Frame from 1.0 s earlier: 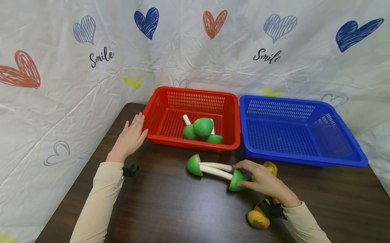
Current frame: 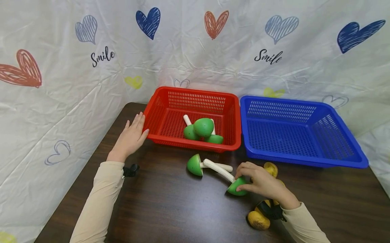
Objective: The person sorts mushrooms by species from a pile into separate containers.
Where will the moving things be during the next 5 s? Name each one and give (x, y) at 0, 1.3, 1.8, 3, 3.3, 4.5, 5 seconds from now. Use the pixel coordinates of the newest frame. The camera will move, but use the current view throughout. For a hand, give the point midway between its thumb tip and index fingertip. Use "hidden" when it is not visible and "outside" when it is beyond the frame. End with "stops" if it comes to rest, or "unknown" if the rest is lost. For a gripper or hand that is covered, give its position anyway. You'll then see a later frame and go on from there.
green-capped mushroom with white stem: (231, 179) (234, 171) (235, 162) (229, 134) (227, 131) (224, 130) (222, 134)
right hand: (241, 187) (243, 183) (246, 174) (237, 140) (234, 136) (229, 129) (228, 129)

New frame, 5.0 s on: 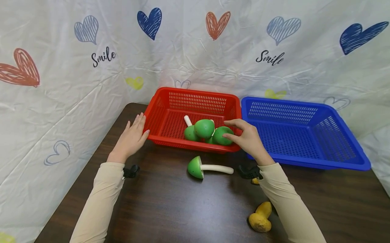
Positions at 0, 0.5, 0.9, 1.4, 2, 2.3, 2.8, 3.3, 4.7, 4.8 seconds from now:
right hand: (229, 130) (230, 133) (229, 136) (230, 139) (232, 149) (234, 153) (237, 159) (237, 166) (231, 170) (231, 171)

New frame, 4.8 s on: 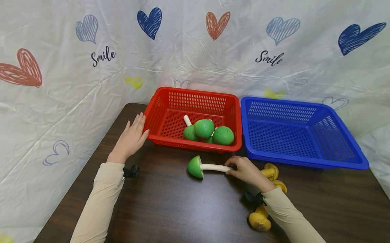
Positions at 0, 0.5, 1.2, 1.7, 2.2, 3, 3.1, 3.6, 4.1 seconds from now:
green-capped mushroom with white stem: (203, 167) (203, 166) (203, 161) (202, 156) (203, 152) (202, 137) (202, 135) (202, 124) (196, 117)
right hand: (231, 170) (231, 167) (233, 164) (235, 161) (236, 157) (237, 143) (236, 141) (233, 130) (226, 122)

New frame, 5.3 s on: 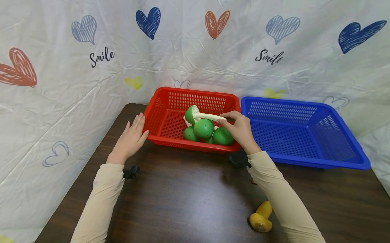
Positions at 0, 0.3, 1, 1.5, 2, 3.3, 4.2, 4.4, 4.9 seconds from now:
right hand: (225, 118) (226, 118) (254, 123) (318, 133) (360, 145) (354, 147) stops

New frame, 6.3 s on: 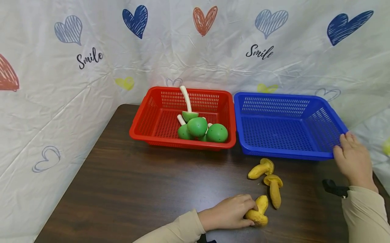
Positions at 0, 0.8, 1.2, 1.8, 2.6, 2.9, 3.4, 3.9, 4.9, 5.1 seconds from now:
yellow mushroom with thick stem: (259, 211) (249, 187) (247, 175) (250, 165) (252, 153) (254, 148) (253, 141) (255, 137) (260, 140) (260, 140)
left hand: (261, 219) (251, 196) (250, 184) (253, 176) (256, 163) (257, 158) (258, 150) (262, 141) (261, 133) (260, 134)

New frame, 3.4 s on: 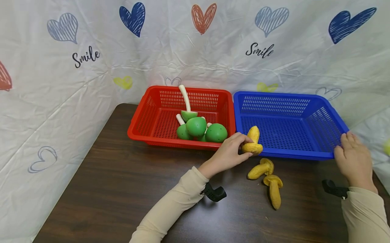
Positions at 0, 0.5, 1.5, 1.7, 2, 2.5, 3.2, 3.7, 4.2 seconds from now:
left hand: (258, 150) (262, 141) (261, 133) (260, 134) (260, 135) (259, 139) (263, 166) (260, 173) (258, 172)

